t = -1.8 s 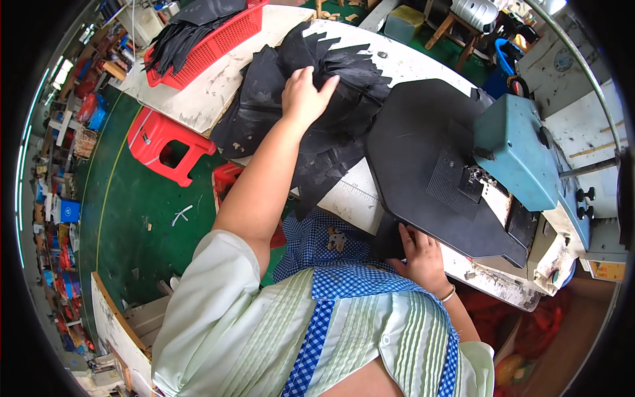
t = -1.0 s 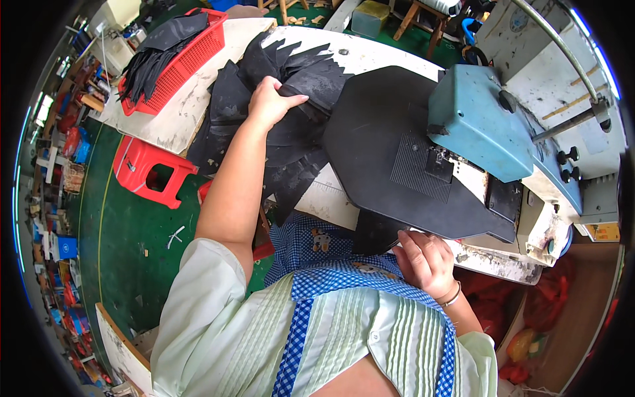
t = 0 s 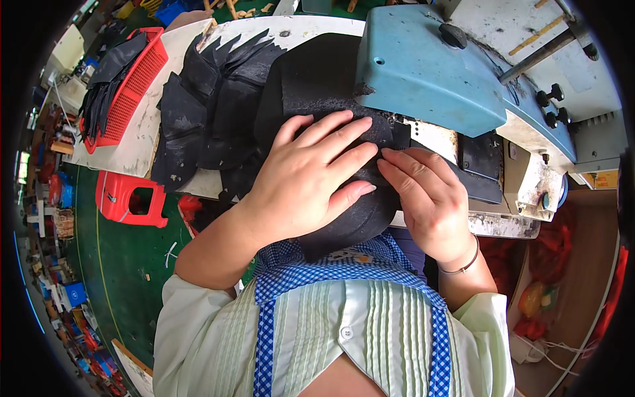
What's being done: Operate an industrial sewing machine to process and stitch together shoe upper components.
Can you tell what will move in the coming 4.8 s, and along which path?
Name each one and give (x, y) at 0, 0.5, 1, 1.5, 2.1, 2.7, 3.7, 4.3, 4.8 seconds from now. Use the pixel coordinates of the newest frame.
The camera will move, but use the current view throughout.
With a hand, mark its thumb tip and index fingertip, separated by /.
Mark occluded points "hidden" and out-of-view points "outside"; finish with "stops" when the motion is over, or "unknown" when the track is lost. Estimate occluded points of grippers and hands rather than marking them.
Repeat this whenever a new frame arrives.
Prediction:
black leather shoe upper piece: (337, 174) (344, 167) (344, 167) (337, 155) (334, 141) (324, 124) (297, 85) (301, 60) (315, 181)
left hand: (357, 190)/(367, 149) (365, 173)/(374, 140) (364, 153)/(375, 125) (364, 147)/(377, 122) (365, 135)/(371, 109) (356, 133)/(371, 110) (356, 136)/(351, 93) (351, 103)/(338, 66) (327, 203)/(332, 165)
right hand: (398, 201)/(388, 160) (402, 194)/(393, 153) (402, 191)/(395, 150) (404, 179)/(391, 145) (403, 179)/(391, 144) (404, 176)/(391, 148) (405, 175)/(391, 148) (407, 170)/(396, 139) (397, 187)/(392, 161)

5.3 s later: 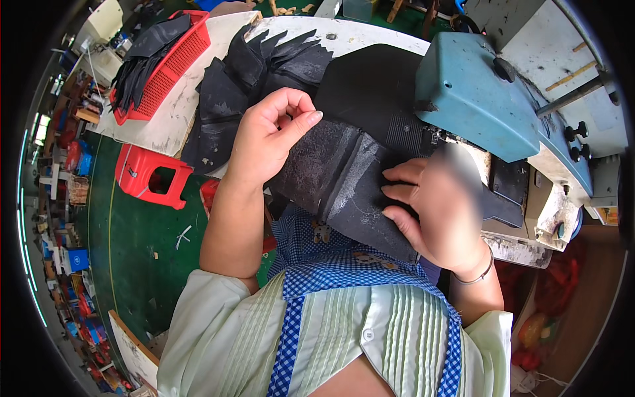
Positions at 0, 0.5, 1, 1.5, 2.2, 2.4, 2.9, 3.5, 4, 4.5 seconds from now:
black leather shoe upper piece: (342, 179) (334, 187) (379, 219) (381, 227) stops
black leather shoe upper piece: hidden (275, 106) (283, 102) (244, 103) (388, 178) (388, 178) (389, 172) (386, 168) (379, 160) (380, 150)
left hand: (318, 120)/(313, 114) (186, 130)/(200, 133) (289, 75)/(269, 75) (252, 118)/(241, 80) (404, 181)/(415, 151) (405, 173)/(418, 148) (406, 160)/(419, 140) (408, 168)/(418, 138) (408, 155)/(414, 124) (405, 137)/(411, 120)
right hand: (391, 216)/(392, 187) (369, 227)/(370, 208) (396, 207)/(400, 203) (423, 225)/(447, 207) (437, 196)/(429, 166) (439, 193)/(431, 160) (440, 187)/(434, 155) (440, 181)/(435, 149) (447, 181)/(430, 141) (447, 178)/(435, 147)

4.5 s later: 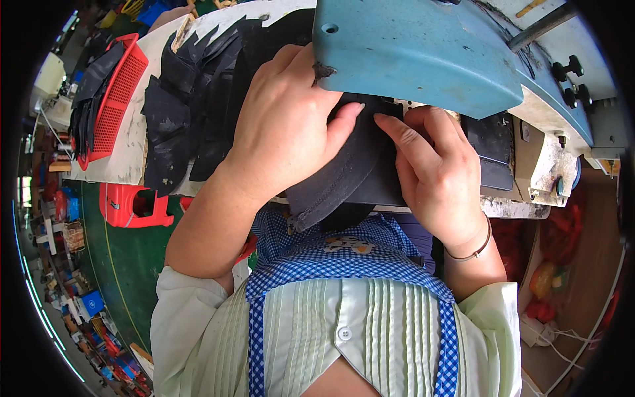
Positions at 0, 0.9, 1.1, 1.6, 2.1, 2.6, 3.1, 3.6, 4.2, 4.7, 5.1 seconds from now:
black leather shoe upper piece: (313, 134) (294, 109) (290, 102) (274, 74) (275, 46) (287, 172) (265, 191) (252, 244) (346, 205) hidden hidden
black leather shoe upper piece: hidden hidden hidden hidden hidden hidden hidden (236, 108) (230, 92) (294, 166) (329, 165)
left hand: (346, 110)/(348, 88) (334, 141)/(345, 94) (334, 145)/(345, 90) (337, 125)/(332, 77) (330, 92)/(313, 47) (328, 225)/(327, 166) (239, 110)/(239, 107) (171, 143)/(166, 139) (242, 77)/(207, 64) (234, 191)/(241, 201) (302, 153)/(298, 114)
right hand: (409, 148)/(383, 114) (410, 147)/(383, 116) (410, 146)/(382, 116) (401, 151)/(386, 121) (405, 145)/(388, 118) (400, 153)/(394, 143) (332, 193)/(316, 146) (313, 228)/(315, 215) (377, 203)/(381, 191) (366, 207)/(343, 173) (395, 183)/(375, 142)

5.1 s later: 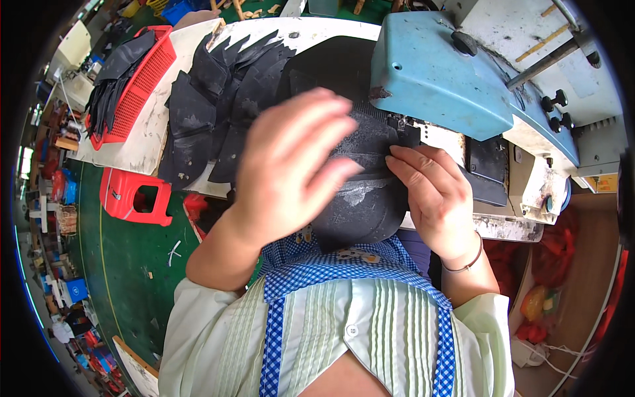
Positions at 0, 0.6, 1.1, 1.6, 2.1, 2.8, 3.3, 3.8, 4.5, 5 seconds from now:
black leather shoe upper piece: (352, 174) (361, 171) (360, 169) (357, 168) (358, 168) (349, 154) (344, 149) (343, 139) (326, 124) (319, 113)
left hand: (336, 159)/(338, 124) (371, 178)/(379, 143) (377, 166)/(386, 130) (378, 164)/(389, 128) (379, 157)/(386, 126) (381, 150)/(383, 130) (379, 144)/(381, 118) (375, 137)/(386, 114) (356, 154)/(369, 120) (360, 156)/(366, 111)
right hand: (408, 193)/(396, 156) (411, 181)/(400, 152) (418, 165)/(405, 146) (418, 163)/(405, 144) (412, 179)/(404, 142) (410, 187)/(403, 147) (413, 176)/(401, 145) stops

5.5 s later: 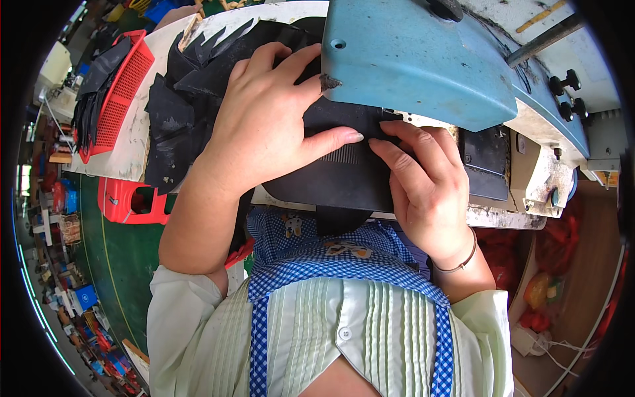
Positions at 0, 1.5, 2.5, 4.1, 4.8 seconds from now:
black leather shoe upper piece: (273, 84) (273, 179) (268, 252) (271, 269) (294, 201)
left hand: (342, 138)/(332, 81) (224, 128)/(220, 120) (195, 120)/(205, 118) (227, 229)/(265, 225) (271, 204)/(265, 195)
right hand: (396, 169)/(380, 139) (329, 201)/(324, 164) (313, 233)/(308, 230) (325, 234)/(320, 209) (312, 186)/(307, 178)

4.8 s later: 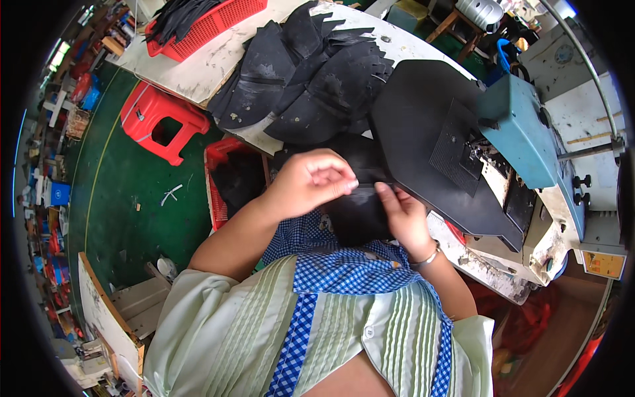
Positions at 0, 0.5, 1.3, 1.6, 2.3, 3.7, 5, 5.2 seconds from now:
black leather shoe upper piece: (357, 194) (390, 210) hidden hidden hidden hidden hidden hidden
black leather shoe upper piece: (327, 99) (313, 65) (409, 183) (441, 183) (461, 176) (457, 164) (460, 147) (458, 141)
left hand: (348, 184)/(346, 175) (285, 93)/(280, 87) (357, 149)/(377, 154) (415, 174)/(433, 142) (441, 173)/(459, 149) (439, 163)/(460, 152) (449, 146)/(464, 139) (444, 149)/(459, 138)
right hand: (381, 187)/(377, 179) (427, 213)/(439, 204) (428, 226)/(429, 185) (453, 214)/(457, 177) (461, 200)/(464, 167) (463, 200)/(464, 176) (465, 192)/(465, 171) (465, 193)/(465, 172)

